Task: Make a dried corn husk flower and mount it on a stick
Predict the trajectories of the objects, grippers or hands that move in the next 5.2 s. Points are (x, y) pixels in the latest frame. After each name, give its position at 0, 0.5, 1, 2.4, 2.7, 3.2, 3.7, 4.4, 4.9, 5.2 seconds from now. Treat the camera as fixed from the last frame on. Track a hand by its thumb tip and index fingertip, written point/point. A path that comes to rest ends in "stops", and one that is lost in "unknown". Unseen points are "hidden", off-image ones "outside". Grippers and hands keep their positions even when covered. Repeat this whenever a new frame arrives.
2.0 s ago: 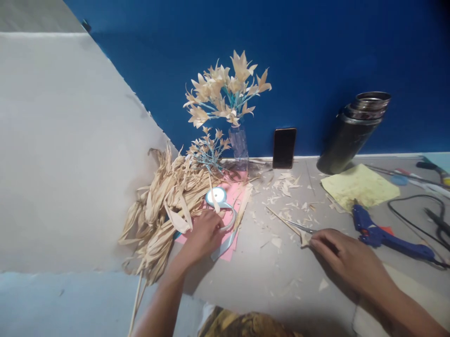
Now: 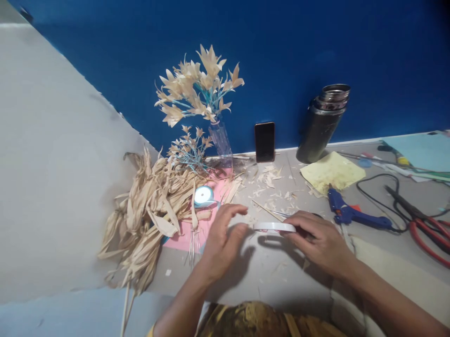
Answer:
white tape roll: (274, 229) (277, 226) (268, 231) (275, 240) (277, 239) (277, 235) (278, 238) (279, 244) (274, 247) (265, 265)
left hand: (245, 223)/(247, 214) (260, 223)/(264, 233) (252, 225)/(248, 247) (273, 239)/(270, 240) (270, 237)/(270, 236) (262, 234)/(270, 231) (266, 234)/(267, 238) (257, 224)/(257, 240) (270, 235)/(268, 235) (268, 235)/(267, 241)
right hand: (287, 228)/(282, 232) (292, 229)/(282, 232) (279, 236)/(270, 237) (280, 246)/(280, 245) (281, 242)/(279, 239) (278, 241)/(281, 242) (279, 241)/(283, 244) (275, 247)/(285, 253) (283, 237)/(283, 252) (283, 240)/(296, 257)

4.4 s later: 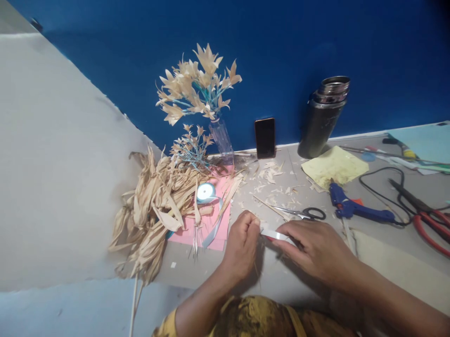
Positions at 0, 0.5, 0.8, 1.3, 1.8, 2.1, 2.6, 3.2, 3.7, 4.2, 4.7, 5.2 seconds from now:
white tape roll: (278, 236) (273, 238) (264, 255) (272, 261) (278, 268) (275, 265) (268, 257) (284, 240) (283, 243) (278, 237) (261, 207) (268, 198)
small black-handled scissors: (300, 213) (300, 213) (300, 213) (300, 213) (300, 213) (300, 213) (300, 213) (300, 213) (300, 213) (297, 212) (314, 214) (283, 246)
left hand: (257, 217)/(257, 233) (269, 228)/(267, 228) (266, 227)/(266, 234) (274, 233)/(274, 235) (280, 237)/(286, 239) (278, 237)/(281, 237) (269, 230)/(270, 231) (269, 231)/(269, 223) (257, 221)/(255, 229) (250, 226)/(251, 233) (233, 207)/(232, 212) (241, 206)/(241, 210)
right hand: (274, 240)/(284, 246) (281, 230)/(282, 244) (282, 233)/(295, 249) (283, 232)/(277, 231) (283, 229)/(286, 236) (291, 216)/(292, 226) (313, 226)/(323, 254) (286, 252)/(304, 264) (291, 252)/(299, 261) (311, 227)/(299, 223) (325, 219)/(325, 223) (291, 271)/(295, 274)

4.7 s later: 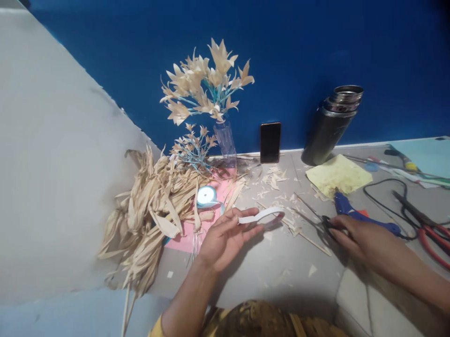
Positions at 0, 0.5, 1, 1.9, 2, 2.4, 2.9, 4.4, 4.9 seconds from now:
white tape roll: (268, 216) (277, 207) (270, 221) (232, 206) stops
small black-handled scissors: (321, 225) (296, 262) (289, 256) (285, 266) (283, 265) (281, 258) (284, 261) stops
short strip of white tape: hidden hidden (251, 233) (235, 221) (247, 227) (270, 225) (282, 213) (291, 220) (288, 216)
left hand: (240, 216)/(239, 222) (252, 217)/(251, 221) (243, 221)/(242, 228) (230, 215)/(228, 221) (241, 214)/(236, 221) (266, 209)/(261, 214) (283, 208)/(278, 214) (277, 216)/(276, 219) (267, 213)/(261, 217)
right hand: (332, 231)/(332, 234) (305, 292)/(305, 290) (286, 277)/(299, 279) (308, 275)/(299, 268) (306, 273)/(298, 267) (303, 268)/(295, 262) (285, 212)/(284, 215) (299, 201)/(286, 218) (288, 215)/(293, 225)

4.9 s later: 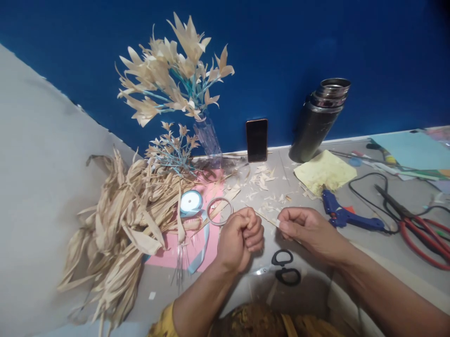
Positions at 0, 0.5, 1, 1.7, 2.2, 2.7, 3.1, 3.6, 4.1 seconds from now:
short strip of white tape: (277, 224) (273, 222) (277, 224) (277, 228) (277, 229) (271, 225) (270, 220) (276, 233) (277, 240)
left hand: (255, 224)/(248, 229) (265, 216)/(265, 220) (278, 226)/(272, 224) (280, 227)/(277, 231) (279, 230)/(275, 234) (272, 228)/(268, 228) (259, 218)/(253, 221) (271, 226)/(274, 234) (273, 230)/(278, 238)
right hand: (277, 224)/(283, 233) (276, 222)/(283, 235) (276, 221)/(284, 233) (276, 225)/(285, 237) (276, 227)/(284, 237) (273, 226)/(278, 245) (289, 211)/(290, 221) (283, 225)/(276, 229) (283, 228)/(276, 233)

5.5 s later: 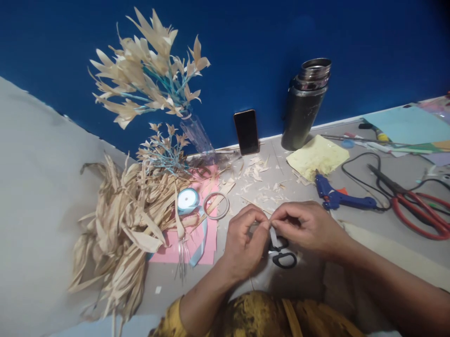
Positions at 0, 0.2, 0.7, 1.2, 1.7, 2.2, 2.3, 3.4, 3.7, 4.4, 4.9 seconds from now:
left hand: (267, 221)/(270, 233) (268, 223)/(272, 233) (268, 224)/(270, 231) (268, 226)/(268, 231) (267, 227)/(268, 231) (266, 230)/(268, 232) (267, 230)/(269, 234) (269, 230)/(269, 233) stops

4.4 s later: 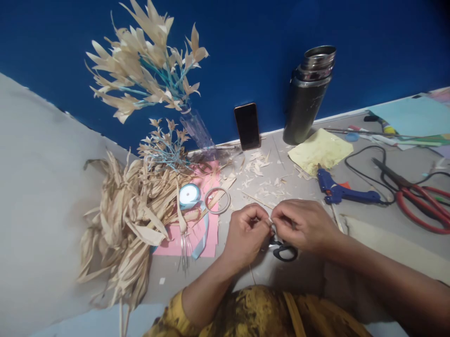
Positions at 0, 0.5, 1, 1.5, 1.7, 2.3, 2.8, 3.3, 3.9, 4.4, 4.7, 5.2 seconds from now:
short strip of white tape: (273, 229) (272, 230) (272, 232) (273, 232) (274, 233) (273, 226) (270, 226) (271, 231) (270, 225) (269, 224) (270, 217) (271, 215)
left hand: (270, 223)/(272, 230) (269, 220)/(267, 223) (270, 224)/(267, 225) (269, 221)/(265, 224) (268, 225)/(268, 228) (270, 218)/(269, 223) (266, 225)/(268, 230) (266, 220)/(267, 222) (264, 217)/(268, 221) (265, 221)/(266, 223) (264, 215)/(262, 216) (268, 209)/(265, 219)
right hand: (279, 218)/(279, 227) (277, 217)/(276, 223) (276, 221)/(276, 227) (275, 216)/(275, 226) (278, 222)/(277, 227) (277, 212)/(276, 221) (276, 220)/(276, 229) (276, 216)/(277, 226) (275, 213)/(274, 223) (275, 215)/(275, 229) (280, 208)/(280, 216) (277, 207)/(275, 212)

